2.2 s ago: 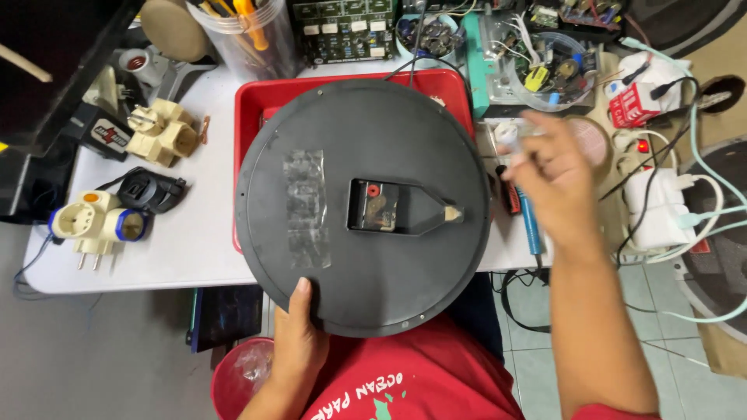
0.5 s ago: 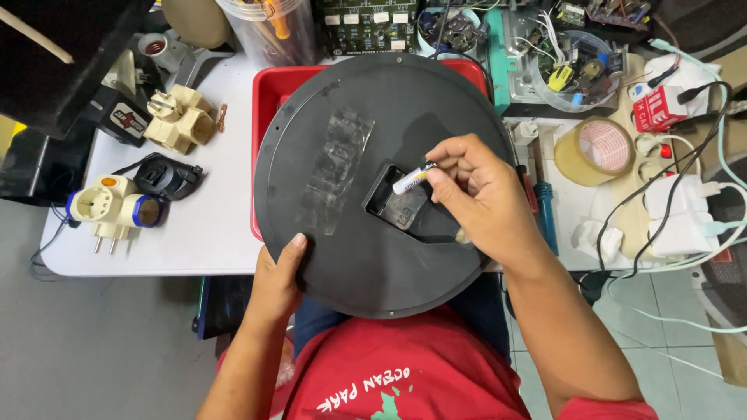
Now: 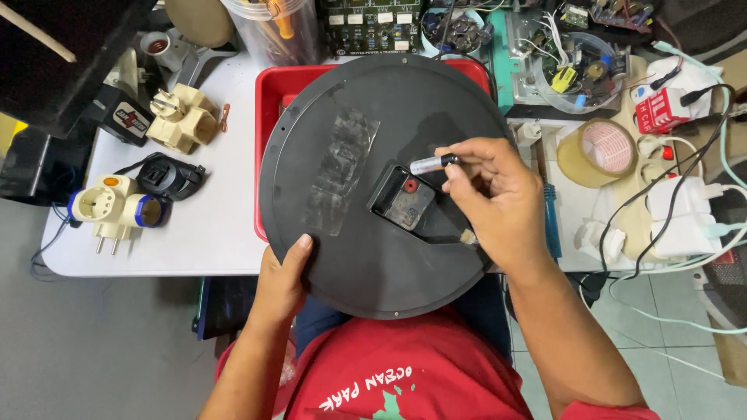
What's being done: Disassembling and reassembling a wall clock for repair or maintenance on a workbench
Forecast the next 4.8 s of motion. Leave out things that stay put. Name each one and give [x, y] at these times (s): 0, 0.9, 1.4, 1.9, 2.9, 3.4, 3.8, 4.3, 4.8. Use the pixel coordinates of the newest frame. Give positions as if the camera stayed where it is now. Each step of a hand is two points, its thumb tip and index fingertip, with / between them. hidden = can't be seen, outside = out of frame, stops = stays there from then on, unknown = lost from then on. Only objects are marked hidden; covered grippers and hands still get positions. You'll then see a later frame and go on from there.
round black wall clock: [388, 187] [391, 186] [391, 188] [392, 188] [391, 189] [392, 186] [393, 187] [394, 190] [417, 166]
white AA battery: [433, 163] [416, 178] [450, 180] [397, 194] [388, 193] [389, 188] [388, 189] [400, 184] [400, 184]
left hand: [306, 229]/[319, 221] [307, 230]/[320, 224] [307, 229]/[321, 224] [310, 230]/[323, 224] [310, 229]/[322, 226] [314, 232]/[327, 236] [313, 229]/[326, 235] [312, 228]/[325, 229] [299, 225]/[313, 193]
right hand: [449, 168]/[450, 153] [424, 185]/[421, 173] [450, 190]/[447, 158] [403, 192]/[405, 170] [402, 172]/[411, 172] [408, 185]/[405, 176] [402, 197]/[404, 176] [490, 181]/[503, 149] [581, 201]/[595, 172]

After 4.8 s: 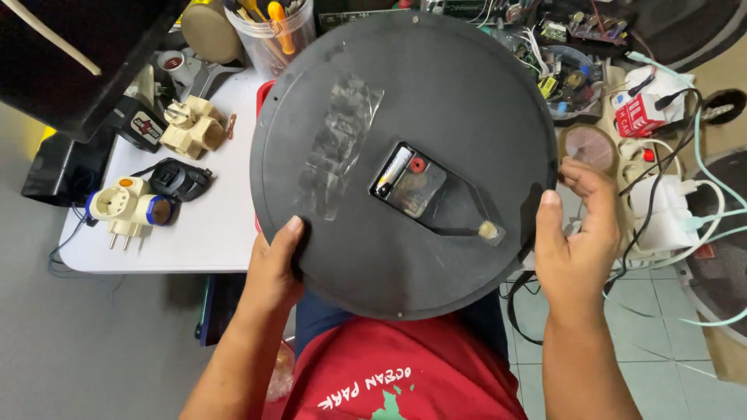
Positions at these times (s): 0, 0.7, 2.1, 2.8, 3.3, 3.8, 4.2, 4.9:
round black wall clock: [404, 166] [451, 188] [417, 149] [424, 149] [408, 115] [402, 114] stops
left hand: [296, 221]/[310, 195] [359, 259]/[387, 237] [296, 187]/[313, 185] [289, 208]/[300, 192] [272, 155]/[274, 132] [257, 134]/[286, 124] [258, 131]/[288, 133] [257, 140]/[285, 137]
right hand: [555, 196]/[566, 168] [687, 168]/[566, 128] [524, 181]/[499, 155] [542, 185]/[509, 153] [536, 146]/[503, 121] [524, 132]/[496, 113] [524, 129]/[494, 112] [522, 136]/[495, 121]

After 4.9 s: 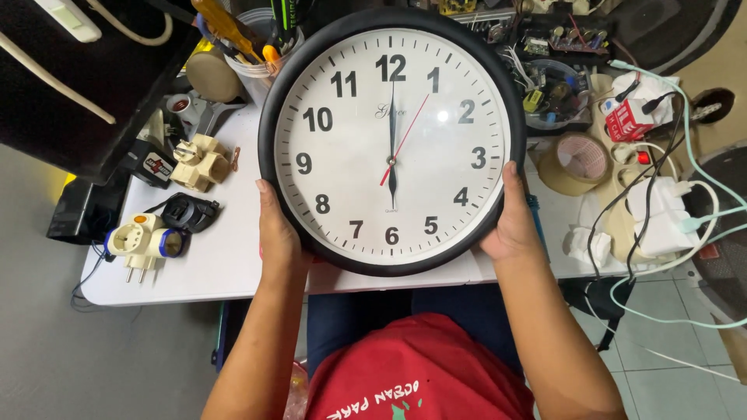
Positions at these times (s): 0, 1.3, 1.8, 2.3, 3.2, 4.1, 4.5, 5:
round black wall clock: [392, 145] [391, 133] [391, 131] [394, 135] [397, 152] [382, 122] [389, 132] [375, 145]
left hand: [260, 175]/[287, 169] [245, 168]/[289, 160] [238, 174]/[281, 159] [238, 156]/[272, 158] [239, 126]/[272, 136] [186, 100]/[256, 108] [221, 101]/[267, 108] [229, 86]/[277, 101]
right hand: [509, 153]/[484, 138] [535, 137]/[496, 121] [540, 136]/[491, 118] [557, 143]/[513, 127] [594, 133]/[522, 121] [492, 229]/[494, 168] [465, 276]/[473, 198] [407, 307]/[395, 260]

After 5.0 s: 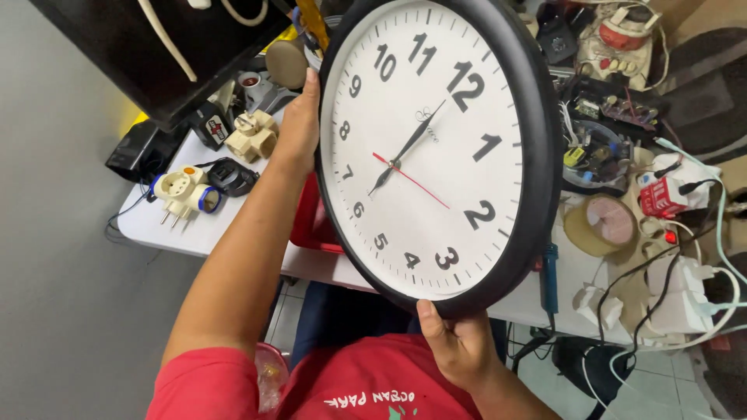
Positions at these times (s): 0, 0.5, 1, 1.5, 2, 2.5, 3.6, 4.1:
round black wall clock: [427, 152] [388, 164] [383, 165] [440, 132] [446, 207] [431, 221] [440, 195] [439, 193]
left hand: [314, 68]/[345, 93] [267, 29]/[300, 60] outside/[284, 32] [296, 17]/[288, 69] [287, 152]/[320, 138] [283, 176]/[311, 148] [306, 205]/[307, 178] [307, 204]/[303, 179]
right hand: [420, 306]/[418, 260] [392, 289]/[402, 250] [390, 260]/[396, 250] [469, 257]/[477, 208] [594, 215]/[547, 190] [595, 209]/[547, 204] [598, 238]/[564, 194] [597, 244]/[574, 196]

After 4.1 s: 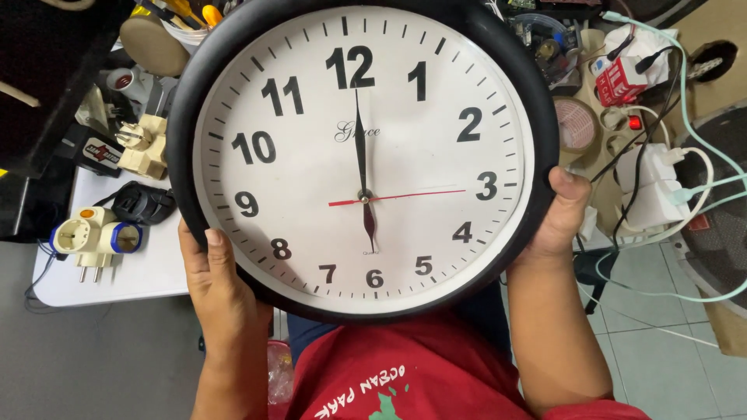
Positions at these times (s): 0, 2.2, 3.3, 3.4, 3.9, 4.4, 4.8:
round black wall clock: [364, 163] [349, 184] [368, 158] [368, 158] [369, 167] [370, 178] [365, 193]
left hand: [212, 227]/[204, 193] outside/[190, 349] [225, 221]/[221, 176] [227, 219]/[224, 174] [234, 211]/[234, 176] [231, 211]/[224, 176] [206, 198]/[219, 161]
right hand: [556, 170]/[520, 118] [495, 96]/[474, 103] [534, 119]/[512, 92] [536, 117]/[509, 92] [526, 117]/[514, 103] [513, 127]/[509, 112] [515, 136]/[493, 103]

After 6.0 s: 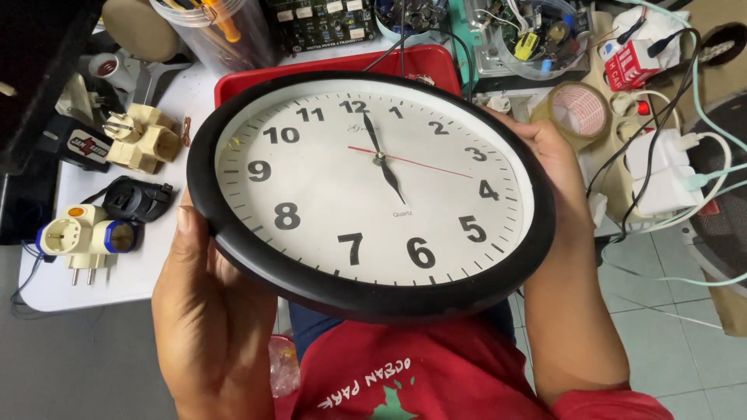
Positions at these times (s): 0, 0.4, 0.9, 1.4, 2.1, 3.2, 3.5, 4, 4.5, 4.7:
round black wall clock: [373, 189] [371, 178] [394, 118] [393, 118] [394, 118] [386, 161] [385, 164] [386, 165] [378, 140] [379, 97]
left hand: [187, 207]/[210, 156] [201, 202]/[209, 140] [242, 170]/[246, 143] [247, 170]/[255, 142] [250, 168]/[259, 144] [242, 159]/[242, 127] [228, 165]/[230, 130] [231, 167]/[230, 134] [254, 167]/[235, 138] [238, 126]/[210, 84]
right hand: [514, 126]/[483, 103] [521, 124]/[496, 85] [569, 119]/[544, 77] [572, 149]/[559, 90] [570, 146]/[535, 94] [524, 121]/[494, 114] [522, 116]/[491, 113] [511, 119]/[486, 114] [498, 131]/[488, 123] [514, 96]/[520, 57]

